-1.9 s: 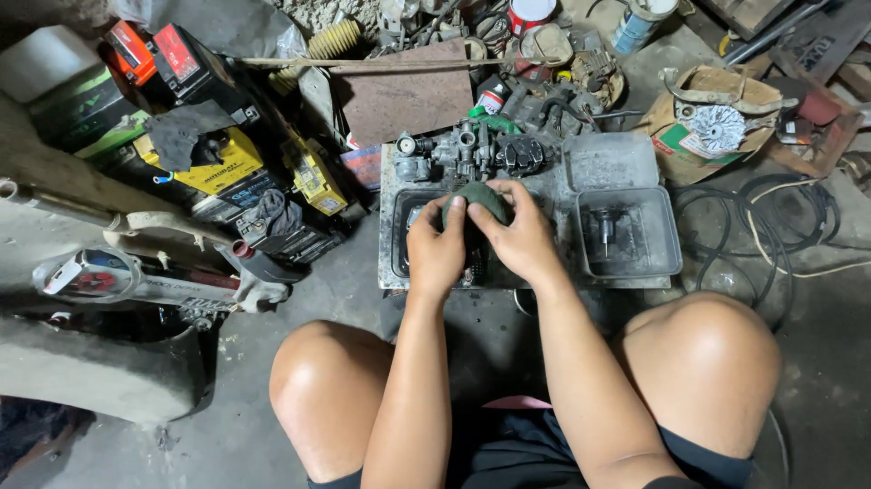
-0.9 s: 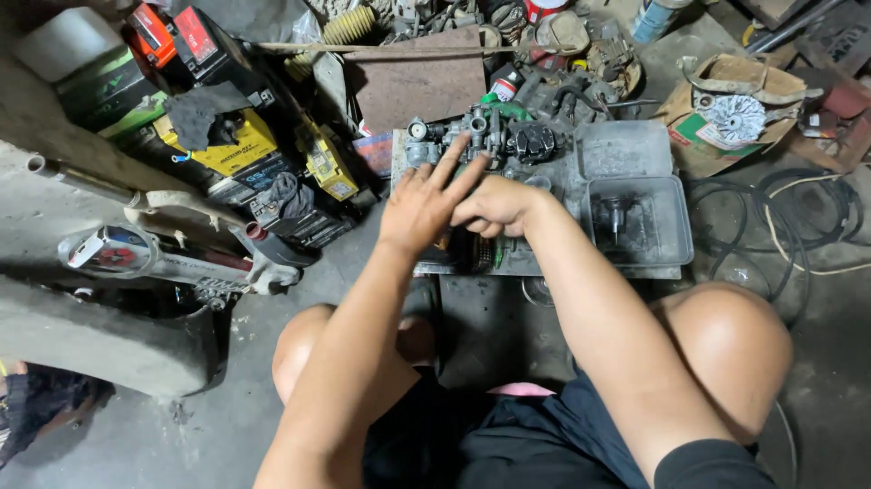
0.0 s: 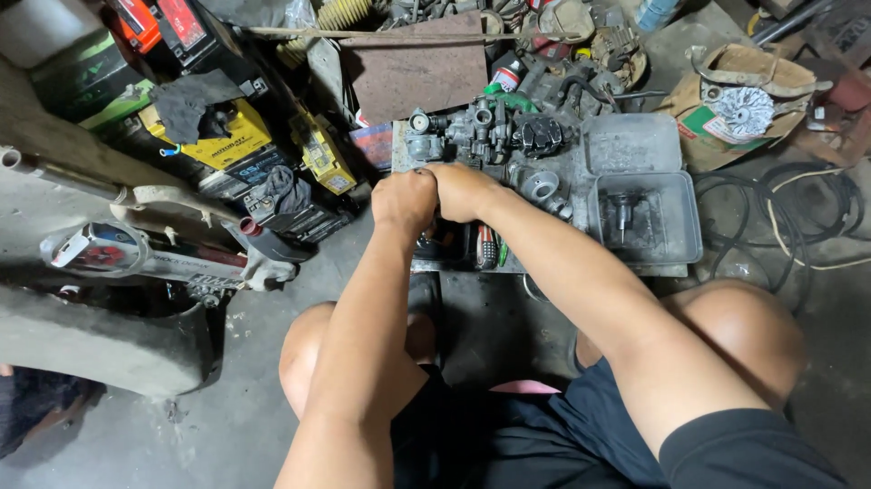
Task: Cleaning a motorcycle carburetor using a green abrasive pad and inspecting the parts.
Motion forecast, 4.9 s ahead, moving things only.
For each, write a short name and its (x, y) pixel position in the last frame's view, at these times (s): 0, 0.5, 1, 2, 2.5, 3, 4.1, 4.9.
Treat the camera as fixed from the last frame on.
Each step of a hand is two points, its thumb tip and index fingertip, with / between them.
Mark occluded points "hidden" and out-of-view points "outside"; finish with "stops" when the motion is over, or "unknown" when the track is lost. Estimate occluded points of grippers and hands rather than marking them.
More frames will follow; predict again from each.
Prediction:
left hand: (417, 187)/(416, 180) (426, 199)/(418, 187) (436, 199)/(423, 178) (441, 171)/(443, 172) (428, 189)/(430, 191) (429, 174)/(435, 168) (461, 175)/(463, 172) (433, 185)/(438, 165)
right hand: (445, 209)/(435, 188) (443, 175)/(432, 167) (457, 190)/(441, 156) (453, 216)/(458, 208) (461, 196)/(457, 192) (460, 197)/(462, 197) (477, 209)/(493, 207) (462, 186)/(462, 181)

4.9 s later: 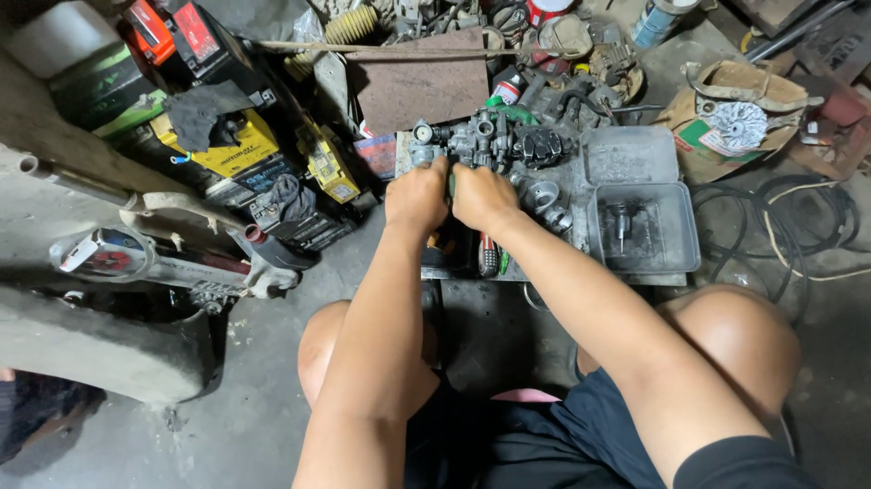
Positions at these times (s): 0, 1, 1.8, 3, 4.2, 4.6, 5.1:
green cleaning cloth: (450, 185) (474, 174) (517, 181) (511, 158) (540, 211) (565, 252) (554, 210)
left hand: (433, 192)/(438, 173) (474, 156)/(449, 156) (523, 190)/(515, 163) (467, 169)/(489, 153) (504, 180)/(503, 173) (552, 215)/(556, 199) (515, 197)/(527, 198)
right hand: (461, 193)/(462, 188) (494, 158)/(500, 148) (559, 134)/(552, 148) (508, 195)/(535, 149) (564, 167)/(547, 175) (551, 196)/(546, 223) (608, 165)/(585, 153)

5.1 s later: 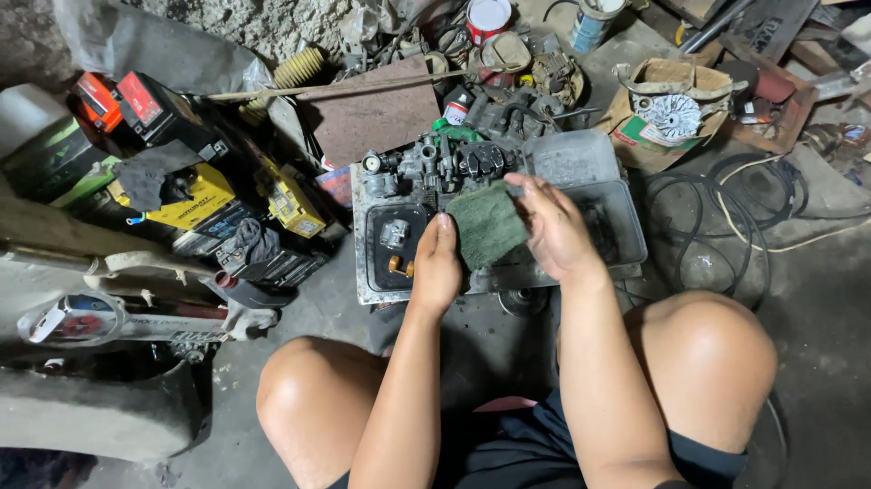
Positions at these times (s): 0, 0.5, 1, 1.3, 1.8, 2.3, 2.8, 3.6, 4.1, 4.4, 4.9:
green cleaning cloth: (486, 225) (484, 199) (569, 180) (582, 188) (575, 190) (584, 186) (509, 189) (542, 177) (515, 166) (515, 182) (551, 185)
silver carburetor body: (490, 212) (490, 212) (490, 212) (498, 213) (507, 215) (510, 212) (535, 223) (515, 196) (487, 201) (482, 199) (473, 202)
left hand: (447, 218)/(463, 218) (459, 211)/(464, 201) (461, 213)/(458, 205) (510, 224)/(475, 204) (508, 219)/(482, 190) (498, 205)/(478, 183) (481, 192)/(469, 174) (445, 183)/(440, 187) (502, 210)/(459, 184) (477, 210)/(442, 185) (450, 206)/(460, 190)
right hand: (525, 178)/(507, 169) (487, 205)/(490, 183) (603, 160)/(604, 155) (631, 158)/(628, 154) (617, 166)/(616, 159) (627, 160)/(626, 158) (505, 264)/(498, 203) (472, 238)/(534, 174) (499, 240)/(509, 162) (483, 233)/(510, 183) (559, 180)/(560, 176)

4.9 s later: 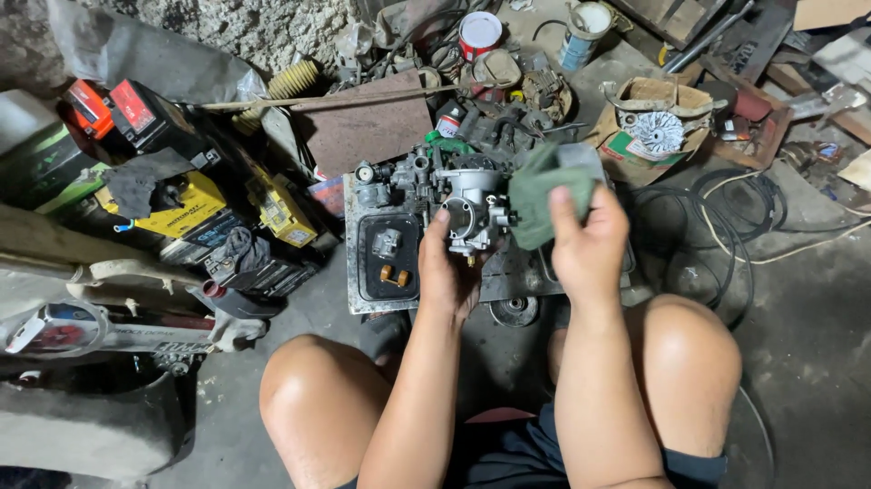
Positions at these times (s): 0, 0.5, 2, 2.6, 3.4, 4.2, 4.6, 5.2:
green cleaning cloth: (546, 196) (498, 197) (532, 215) (550, 196) (521, 214) (520, 214) (532, 215) (491, 215)
silver carburetor body: (472, 211) (463, 235) (496, 244) (477, 231) (476, 229) (482, 242) (493, 243) (460, 231)
left hand: (446, 214)/(456, 199) (456, 218)/(442, 193) (515, 274)/(487, 190) (501, 261)/(444, 176) (507, 258)/(439, 177) (445, 221)/(471, 201) (468, 221)/(484, 206) (445, 217)/(425, 195)
right hand: (554, 191)/(554, 187) (546, 217)/(509, 189) (511, 219)/(522, 210) (572, 194)/(555, 214) (504, 226)/(510, 200) (498, 233)/(514, 197) (510, 236)/(524, 215) (486, 243)/(474, 207)

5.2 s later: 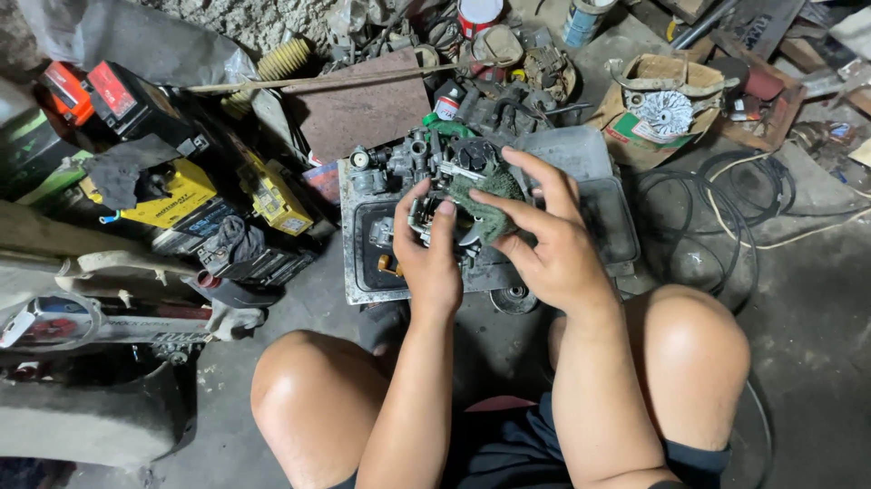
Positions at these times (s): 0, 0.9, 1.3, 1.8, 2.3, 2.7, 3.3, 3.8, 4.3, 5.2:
green cleaning cloth: (490, 204) (523, 200) (477, 218) (493, 222) (471, 214) (494, 214) (498, 221) (480, 237) (495, 233) (513, 262)
silver carburetor body: (457, 220) (447, 211) (441, 211) (438, 208) (426, 207) (447, 202) (459, 239) (444, 262) (426, 247) (442, 250)
left hand: (441, 205)/(421, 182) (401, 213)/(417, 183) (402, 209)/(409, 186) (396, 212)/(401, 189) (383, 217)/(391, 184) (403, 204)/(424, 177) (418, 200)/(439, 179) (443, 233)/(441, 209) (410, 215)/(406, 199) (456, 226)/(438, 210)
right hand: (484, 233)/(471, 195) (532, 197)/(525, 196) (476, 233)/(475, 199) (482, 208)/(486, 199) (449, 228)/(473, 188) (480, 212)/(491, 183) (495, 227)/(487, 203) (477, 242)/(465, 219) (489, 230)/(481, 204) (507, 269)/(509, 245)

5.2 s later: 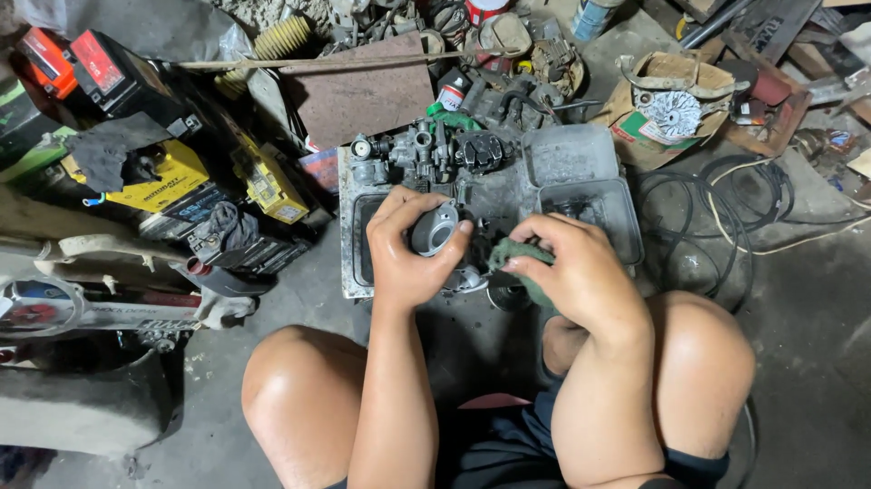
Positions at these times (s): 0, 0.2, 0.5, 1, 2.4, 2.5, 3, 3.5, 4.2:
green cleaning cloth: (520, 261) (535, 241) (487, 247) (489, 237) (509, 236) (522, 232) (499, 221) (502, 227) (560, 226)
silver carburetor body: (450, 247) (452, 254) (451, 273) (450, 268) (467, 259) (471, 246) (462, 230) (457, 221) (457, 218)
left hand: (467, 223)/(448, 206) (446, 228)/(442, 209) (436, 238)/(452, 219) (429, 239)/(433, 182) (430, 224)/(453, 182) (433, 203)/(463, 196) (450, 183)/(450, 180) (441, 197)/(432, 178) (451, 204)/(443, 184)
right hand: (514, 268)/(516, 243) (525, 235)/(535, 210) (479, 278)/(479, 234) (478, 256)/(476, 221) (500, 272)/(499, 213) (504, 264)/(505, 204) (484, 240)/(493, 193) (495, 235)/(503, 205) (576, 192)/(573, 179)

